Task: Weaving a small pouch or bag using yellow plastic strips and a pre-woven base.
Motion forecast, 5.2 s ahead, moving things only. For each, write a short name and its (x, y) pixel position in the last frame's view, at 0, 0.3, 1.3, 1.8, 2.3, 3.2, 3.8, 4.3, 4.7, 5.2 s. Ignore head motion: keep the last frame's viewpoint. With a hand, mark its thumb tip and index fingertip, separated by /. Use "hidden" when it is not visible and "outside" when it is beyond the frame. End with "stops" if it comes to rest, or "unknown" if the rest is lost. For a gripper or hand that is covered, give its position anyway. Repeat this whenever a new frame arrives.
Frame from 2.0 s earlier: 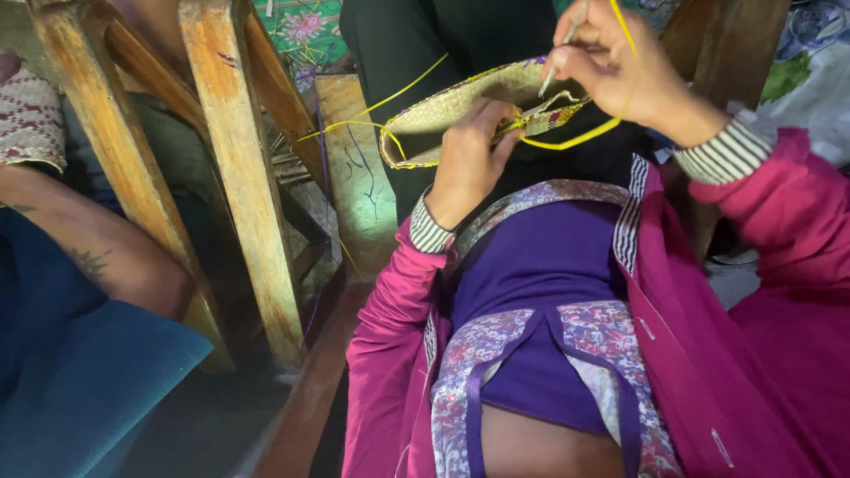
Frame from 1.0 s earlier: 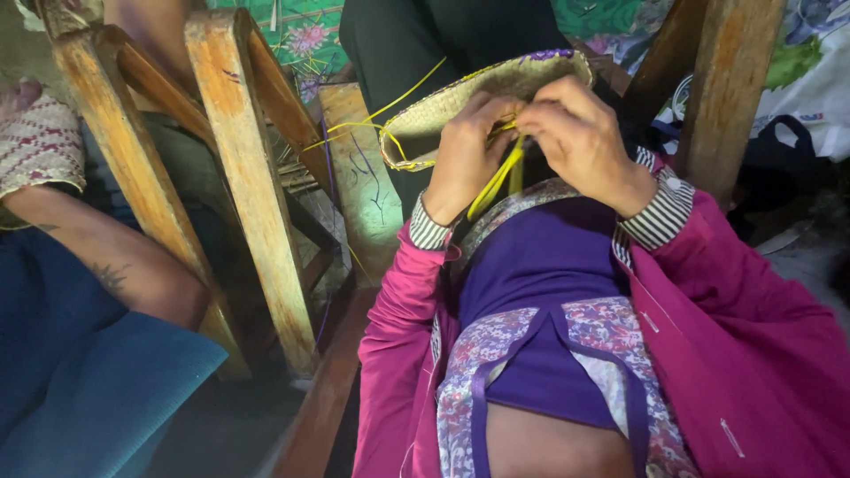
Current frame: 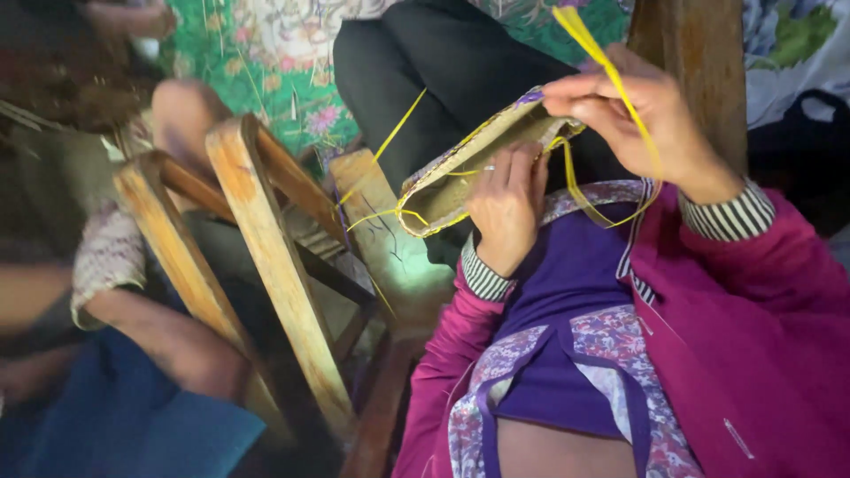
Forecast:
woven straw pouch: (485, 157) (485, 150) (483, 182) (474, 175) (469, 186) (487, 182) (470, 150) (462, 175) (434, 175) (455, 164)
yellow plastic strip: (651, 197) (626, 150) (534, 142) (513, 104) (499, 133) (561, 145) (614, 171) (549, 238) (597, 273) (558, 260)
knife with curved dark handle: hidden hidden hidden hidden hidden hidden (481, 200) (526, 204) (620, 158) (584, 142)
left hand: (544, 154)/(536, 149) (547, 166)/(540, 164) (505, 198)/(489, 199) (420, 254)/(439, 222) (445, 262)/(436, 247) (486, 264)/(487, 251) (477, 128)/(485, 142) (515, 140)/(519, 152) (491, 148)/(483, 120) (481, 142)/(498, 114)
right hand: (571, 105)/(548, 92) (567, 59)/(551, 68) (545, 152)/(546, 143) (551, 130)/(567, 135) (545, 145)/(542, 145) (535, 137)/(533, 115) (617, 127)/(609, 141) (534, 213)/(536, 192) (610, 193)/(598, 183) (567, 145)/(569, 138)

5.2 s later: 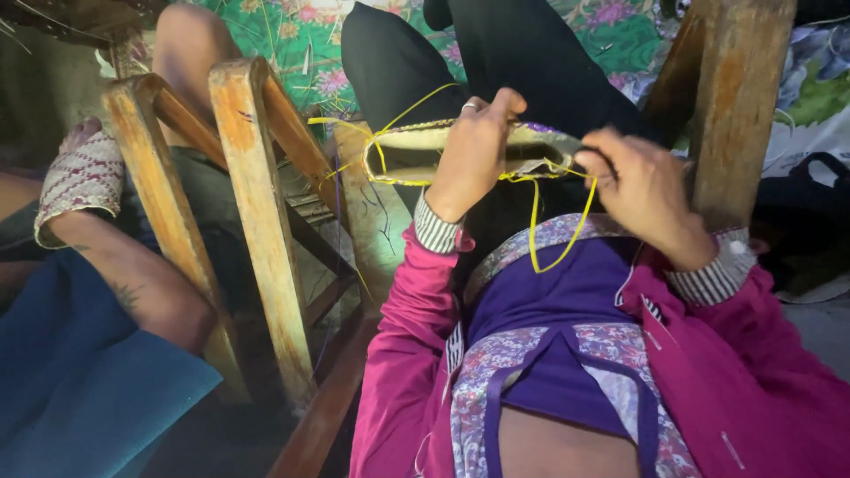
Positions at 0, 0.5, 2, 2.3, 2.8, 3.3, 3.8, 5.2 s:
yellow plastic strip: (547, 268) (542, 258) (553, 253) (554, 251) (550, 248) (580, 258) (547, 227) (561, 236)
knife with curved dark handle: (598, 155) (591, 146) (585, 144) (581, 145) (577, 151) (593, 149) (581, 121) (562, 119)
left hand: (495, 134)/(519, 109) (496, 130)/(503, 95) (507, 133)/(516, 120) (508, 130)/(519, 119) (497, 134)/(506, 109) (522, 134)/(518, 122) (516, 129)/(514, 118) (512, 142)/(511, 124)
right hand: (580, 156)/(583, 148) (561, 140)/(582, 143) (557, 132)/(566, 134) (559, 134)/(565, 142) (560, 138)/(563, 143) (608, 126)/(604, 140) (551, 129)/(552, 102) (530, 131)/(526, 130)

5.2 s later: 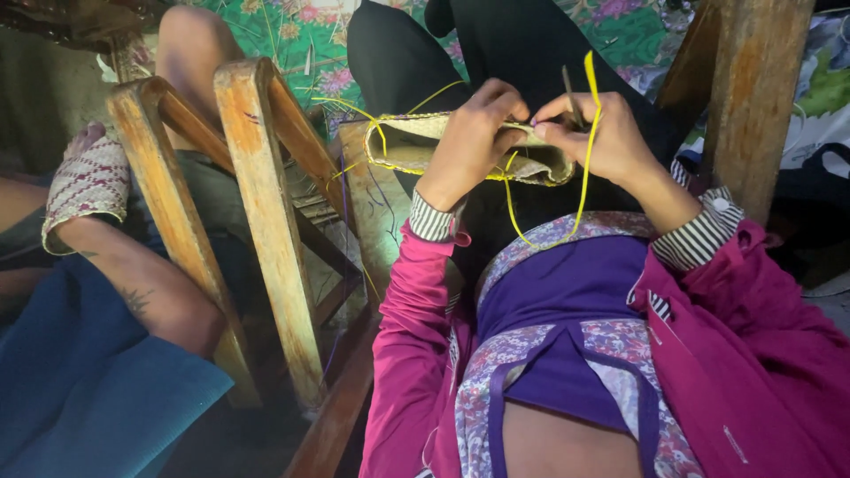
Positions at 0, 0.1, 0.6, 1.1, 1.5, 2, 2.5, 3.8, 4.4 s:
woven straw pouch: (470, 146) (470, 146) (470, 145) (470, 143) (469, 143) (469, 143) (473, 147) (458, 133) (457, 155)
yellow plastic strip: (575, 232) (587, 232) (590, 270) (579, 266) (576, 265) (576, 265) (617, 245) (592, 251) (634, 230)
knife with curved dark handle: (575, 113) (580, 109) (595, 144) (621, 140) (619, 139) (619, 140) (592, 123) (607, 127) (595, 128)
left hand: (524, 137)/(523, 119) (524, 137)/(520, 124) (529, 119)/(532, 118) (525, 117)/(526, 121) (527, 114)/(527, 121) (526, 114)/(526, 120) (523, 123)/(532, 123) (522, 117)/(524, 129) (516, 132)/(529, 131)
right hand: (542, 126)/(538, 125) (547, 123)/(539, 128) (575, 157)/(591, 137) (582, 144)/(600, 132) (586, 141)/(602, 136) (585, 141)/(604, 136) (579, 124)/(593, 114) (581, 141)/(591, 124) (576, 130)/(582, 126)

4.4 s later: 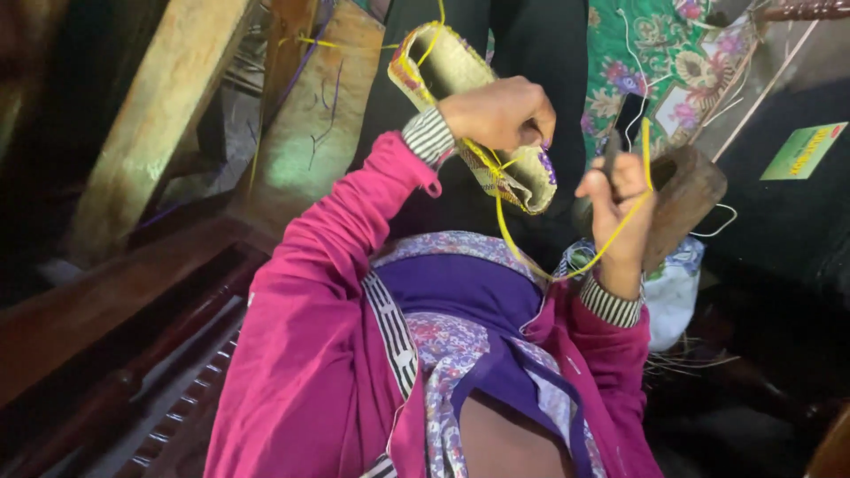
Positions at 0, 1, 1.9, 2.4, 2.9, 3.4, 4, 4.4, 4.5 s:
yellow plastic strip: (571, 275) (514, 260) (579, 264) (532, 274) stops
knife with curved dark handle: (603, 179) (570, 166) (584, 184) (571, 174) (576, 181) stops
left hand: (534, 139)/(543, 146) (534, 140)/(559, 118) (532, 146)/(542, 140) (536, 144)/(549, 138) (539, 142)/(549, 138) (541, 144)/(551, 137) (540, 143)/(553, 140) stops
right hand: (592, 170)/(593, 172) (555, 152)/(558, 145) (578, 180)/(570, 174) (565, 174)/(559, 151) (572, 173)/(561, 146) (567, 175)/(560, 148) (565, 174)/(559, 149) stops

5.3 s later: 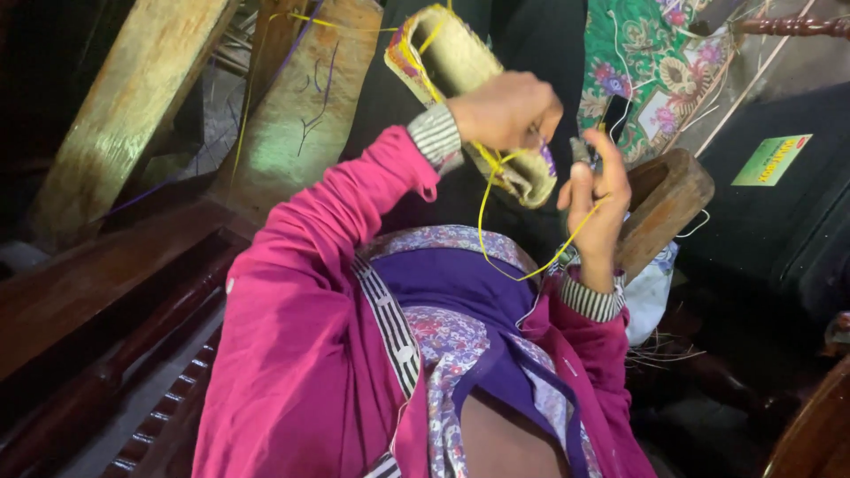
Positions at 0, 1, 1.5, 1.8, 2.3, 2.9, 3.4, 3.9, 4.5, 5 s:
yellow plastic strip: (542, 270) (532, 268) (544, 270) (539, 280) (545, 271) (545, 279) (578, 270) (571, 273) (577, 270) (578, 270)
knife with curved dark handle: (582, 166) (570, 175) (586, 179) (595, 184) (579, 186) (590, 181) (563, 221) (558, 220) (552, 222) (570, 224)
left hand: (534, 143)/(543, 141) (537, 139)/(546, 134) (532, 143)/(533, 134) (545, 146)/(555, 137) (551, 128)/(557, 138) (552, 134)/(561, 137) (550, 137)/(551, 132) (534, 132)/(543, 143) (538, 143)/(534, 145) (538, 141)/(537, 143)
right hand: (581, 164)/(586, 135) (565, 168)/(559, 148) (593, 158)/(592, 133) (592, 177)/(592, 158) (569, 173)/(569, 144) (584, 181)/(587, 155) (570, 172)/(562, 147) (563, 178)/(556, 150) (558, 171)/(544, 158) (591, 167)/(598, 148)

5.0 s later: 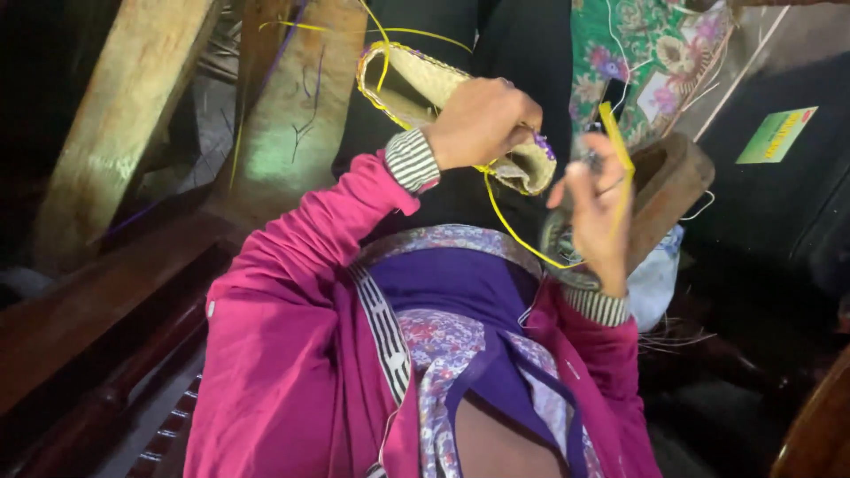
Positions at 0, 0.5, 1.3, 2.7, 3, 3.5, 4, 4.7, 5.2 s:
yellow plastic strip: (571, 266) (559, 272) (550, 270) (573, 258) (574, 259) (568, 267) (629, 241) (563, 275) (569, 271)
knife with curved dark handle: (560, 219) (541, 220) (537, 214) (547, 218) (546, 216) (535, 215) (584, 193) (530, 224) (532, 224)
left hand: (525, 135)/(525, 137) (526, 129)/(528, 129) (527, 139)/(521, 136) (534, 123)/(538, 130) (536, 127)/(540, 128) (532, 129)/(534, 134) (513, 153)/(518, 156) (530, 138)/(537, 138) (529, 143)/(533, 141)
right hand: (578, 160)/(586, 140) (546, 168)/(551, 149) (545, 158)/(552, 147) (544, 164)/(546, 178) (546, 161)/(540, 173) (548, 157)/(537, 164) (655, 142)/(639, 141) (538, 170)/(540, 184) (540, 167)/(543, 180)

